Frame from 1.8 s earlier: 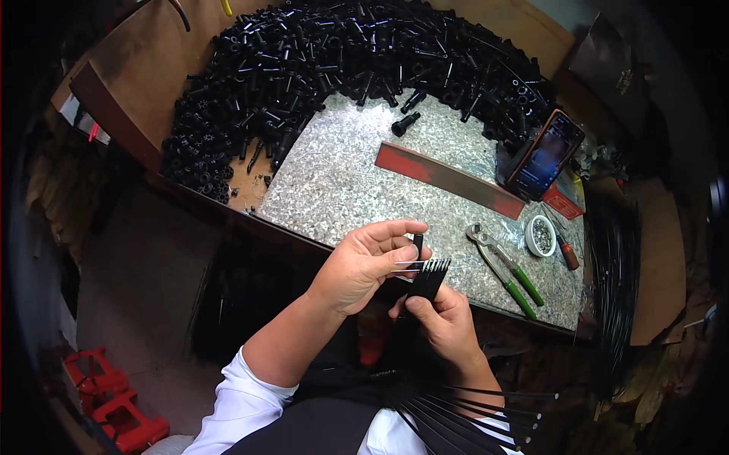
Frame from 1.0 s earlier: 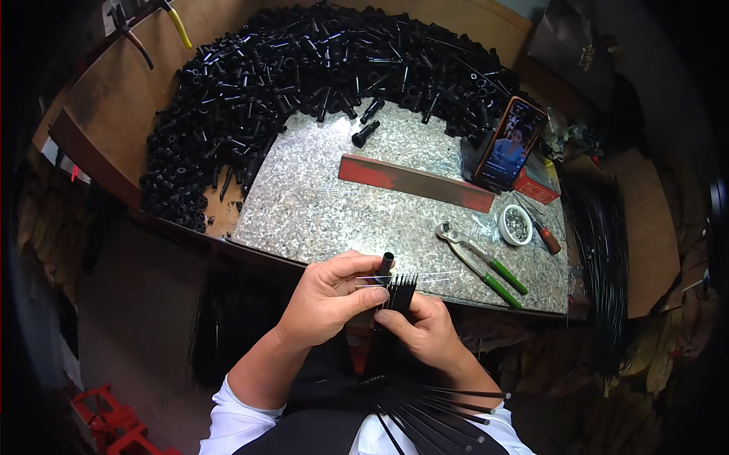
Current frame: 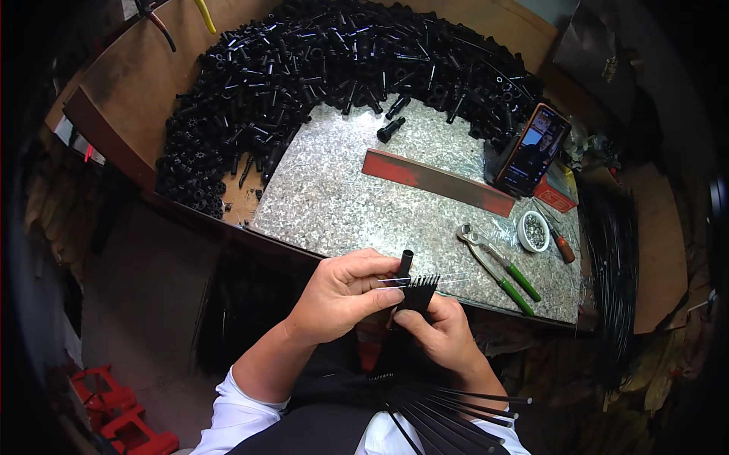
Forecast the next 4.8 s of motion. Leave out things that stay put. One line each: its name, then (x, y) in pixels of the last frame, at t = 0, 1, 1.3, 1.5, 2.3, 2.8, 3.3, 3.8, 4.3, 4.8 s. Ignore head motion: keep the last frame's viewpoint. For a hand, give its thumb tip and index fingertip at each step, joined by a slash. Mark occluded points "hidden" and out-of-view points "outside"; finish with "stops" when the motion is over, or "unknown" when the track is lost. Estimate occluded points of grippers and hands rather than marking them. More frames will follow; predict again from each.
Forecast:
left hand: (394, 296)/(405, 264) (393, 292)/(403, 266) (394, 294)/(405, 268) (394, 302)/(409, 276) (383, 281)/(409, 279) (382, 282)/(412, 274) (382, 282)/(416, 276) (391, 292)/(418, 279) (396, 289)/(428, 282) (402, 295)/(438, 290)
right hand: (397, 316)/(392, 309) (388, 323)/(386, 307) (388, 323)/(388, 310) (390, 328)/(391, 316) (386, 318)/(397, 322) (392, 318)/(389, 321) (394, 318)/(391, 323) (401, 322)/(397, 315) (460, 282)/(465, 275) (394, 141)/(377, 127)

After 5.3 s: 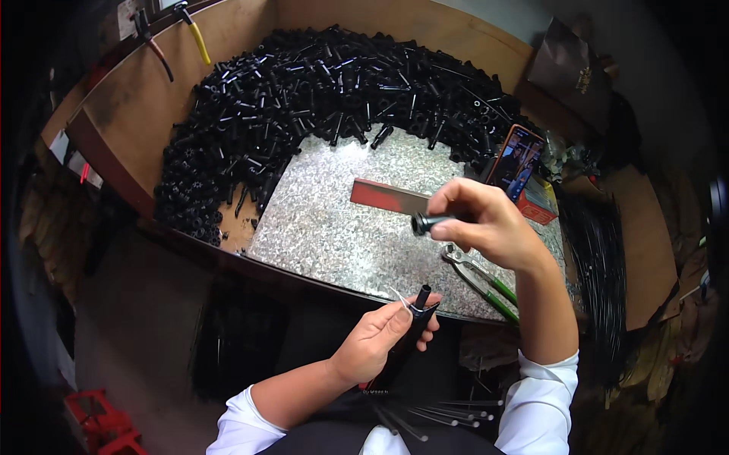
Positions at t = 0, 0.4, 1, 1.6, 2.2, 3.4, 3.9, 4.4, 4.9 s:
bundle of black umbrella ribs: (399, 356) (407, 357) (408, 357) (399, 349) (399, 349) (374, 337) (371, 334) (359, 315) (318, 308)
black plastic umbrella runner: (436, 222) (441, 280) (434, 275) (428, 269) (426, 277) (383, 262) (373, 269) (365, 250) (323, 257)
left hand: (407, 309)/(433, 297) (420, 312)/(446, 304) (418, 312)/(439, 305) (407, 301)/(432, 294) (403, 309)/(430, 309) (364, 297)/(398, 283) (366, 301)/(391, 280) (343, 286)/(357, 268) (342, 303)/(332, 286)
right hand: (433, 236)/(435, 216) (441, 296)/(434, 249) (430, 285)/(430, 247) (421, 287)/(430, 240) (419, 324)/(420, 297) (391, 316)/(384, 327) (389, 316)/(387, 333) (374, 308)/(379, 313) (339, 315)/(343, 311)

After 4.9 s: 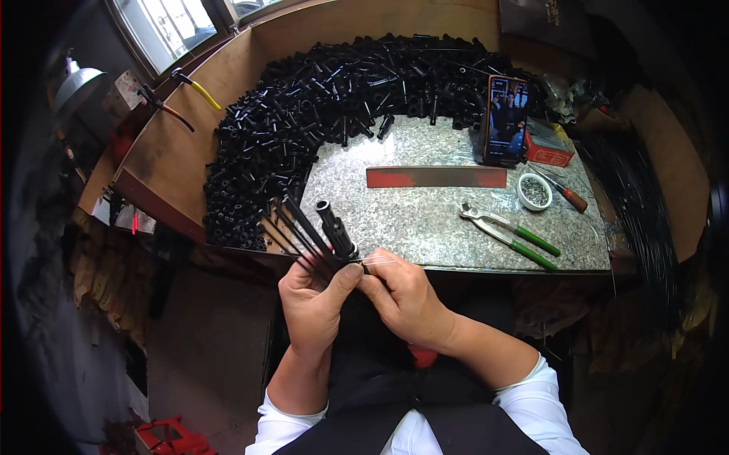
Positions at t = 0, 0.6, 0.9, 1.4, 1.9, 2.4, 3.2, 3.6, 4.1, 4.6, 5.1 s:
bundle of black umbrella ribs: (339, 273) (337, 284) (339, 294) (333, 276) (326, 279) (326, 290) (342, 276) (345, 277) (354, 283) (361, 278) (368, 293)
black plastic umbrella runner: (335, 230) (331, 248) (340, 257) (317, 239) (311, 251) (315, 267) (325, 252) (336, 262) (350, 270) (355, 263) (368, 283)
green-handled pincers: (509, 235) (509, 235) (509, 235) (509, 235) (509, 235) (509, 235) (505, 231) (486, 227) (462, 241) (447, 266) (448, 328)
left hand: (356, 263)/(345, 251) (352, 280)/(345, 252) (352, 291)/(356, 256) (360, 267)/(331, 242) (344, 269)/(328, 251) (350, 282)/(338, 274) (371, 270)/(360, 262) (376, 268)/(369, 269) (398, 313)/(371, 260) (413, 297)/(380, 254) (397, 331)/(399, 292)
right hand: (360, 277)/(365, 275) (358, 288)/(374, 292) (364, 291)/(380, 295) (352, 271)/(364, 277) (352, 281)/(360, 284) (351, 294)/(361, 290) (509, 250)/(524, 241) (494, 251)/(509, 249) (473, 245)/(489, 224) (461, 269)/(476, 258) (462, 363)/(462, 349)

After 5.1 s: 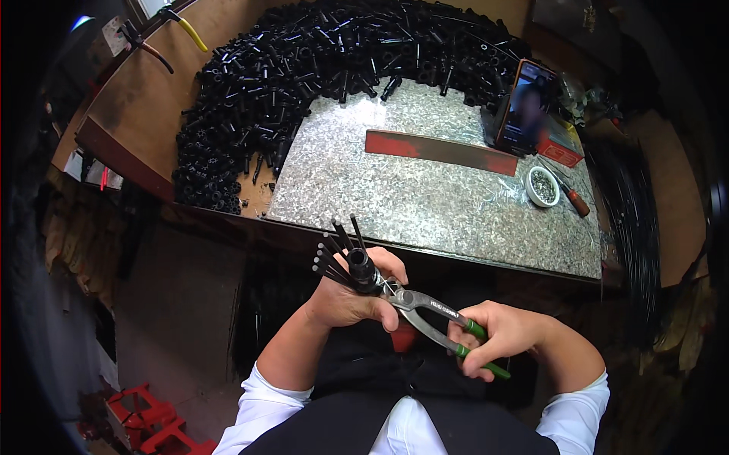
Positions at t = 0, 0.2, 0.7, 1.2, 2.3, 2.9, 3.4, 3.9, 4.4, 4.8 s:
bundle of black umbrella ribs: (360, 280) (352, 273) (364, 271) (360, 262) (336, 244) (367, 265) (365, 253) (361, 254) (387, 291) (383, 267)
black plastic umbrella runner: (361, 267) (347, 259) (360, 256) (359, 244) (328, 233) (370, 251) (366, 238) (360, 240) (399, 291) (396, 262)
green-handled pincers: (445, 325) (439, 311) (451, 292) (444, 284) (457, 283) (487, 251) (466, 260) (447, 275) (464, 333) (462, 297)
left hand: (393, 328)/(394, 280) (401, 316)/(388, 276) (398, 324)/(384, 286) (392, 316)/(387, 237) (342, 272)/(360, 250) (407, 309)/(382, 261) (414, 291)/(380, 249) (412, 272)/(376, 249) (409, 338)/(425, 292) (412, 319)/(422, 268)
right hand: (456, 362)/(455, 346) (449, 343)/(440, 300) (468, 315)/(455, 282) (469, 301)/(470, 277) (463, 316)/(491, 298) (507, 246)/(526, 233) (488, 261)/(509, 258) (460, 298)/(482, 287) (479, 381)/(473, 360) (483, 331)/(492, 303)

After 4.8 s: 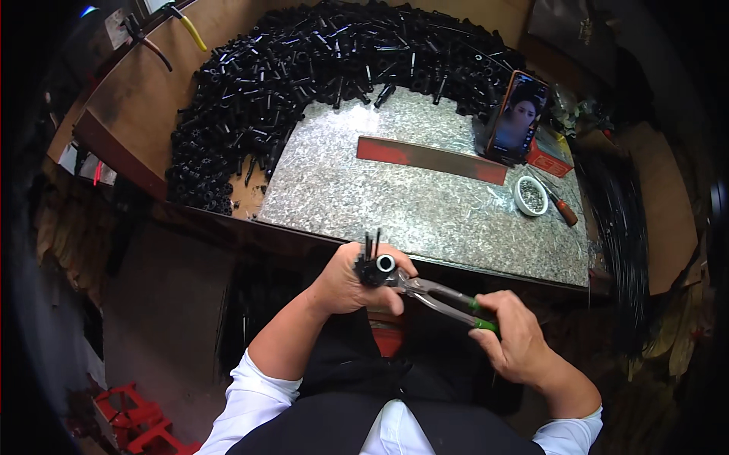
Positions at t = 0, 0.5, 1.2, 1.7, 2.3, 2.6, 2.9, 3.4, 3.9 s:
bundle of black umbrella ribs: (371, 271) (371, 271) (404, 285) (388, 275) (375, 269) (358, 267) (362, 276) (365, 275) (375, 277)
black plastic umbrella runner: (384, 266) (384, 268) (422, 285) (403, 268) (386, 259) (368, 260) (370, 273) (373, 272) (384, 274)
green-handled pincers: (449, 301) (453, 305) (466, 304) (450, 305) (473, 284) (529, 206) (511, 181) (511, 179) (496, 220)
left hand: (399, 322)/(410, 273) (403, 318)/(408, 278) (425, 326)/(423, 283) (420, 319)/(416, 281) (412, 307)/(405, 259) (402, 297)/(393, 251) (403, 310)/(397, 256) (408, 309)/(403, 257) (417, 313)/(410, 258)
right hand: (469, 335)/(479, 308) (472, 333)/(486, 300) (487, 319)/(474, 281) (465, 326)/(454, 303) (477, 290)/(486, 280) (537, 222)/(539, 216) (530, 200)/(533, 194) (531, 199)/(536, 193) (477, 237)/(483, 233)

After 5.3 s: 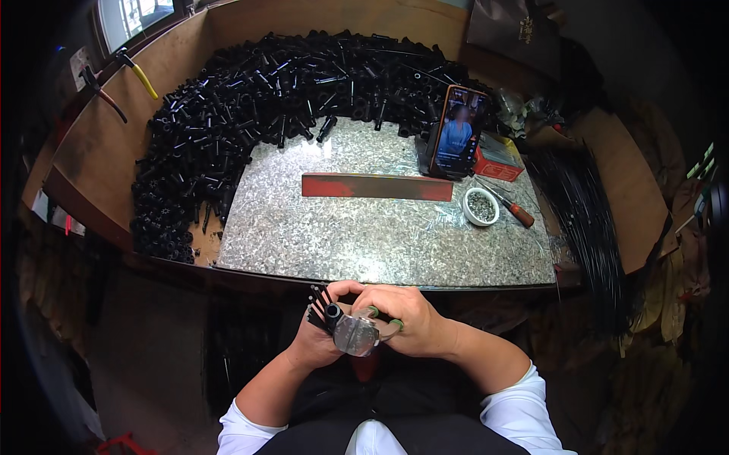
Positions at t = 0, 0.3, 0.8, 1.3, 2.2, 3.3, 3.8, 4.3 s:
bundle of black umbrella ribs: (325, 317) (320, 320) (289, 311) (297, 309) (311, 309) (255, 297) (247, 301) (533, 299)
black plastic umbrella runner: (334, 315) (326, 315) (286, 298) (297, 298) (314, 297) (245, 284) (164, 270) hidden
green-handled pincers: (371, 326) (371, 332) (369, 294) (379, 324) (382, 323) (398, 280) (430, 239) (430, 239)
left hand: (370, 338)/(371, 320) (358, 336)/(359, 322) (317, 348)/(330, 274) (332, 344)/(346, 297) (360, 339)/(349, 299) (242, 313)/(300, 271) (160, 281)/(208, 250) (379, 362)/(389, 355)
right hand: (358, 326)/(361, 314) (347, 329)/(354, 315) (376, 336)/(374, 290) (408, 333)/(385, 296) (417, 335)/(387, 294) (412, 314)/(408, 260) (369, 377)/(357, 327) (415, 340)/(420, 331)

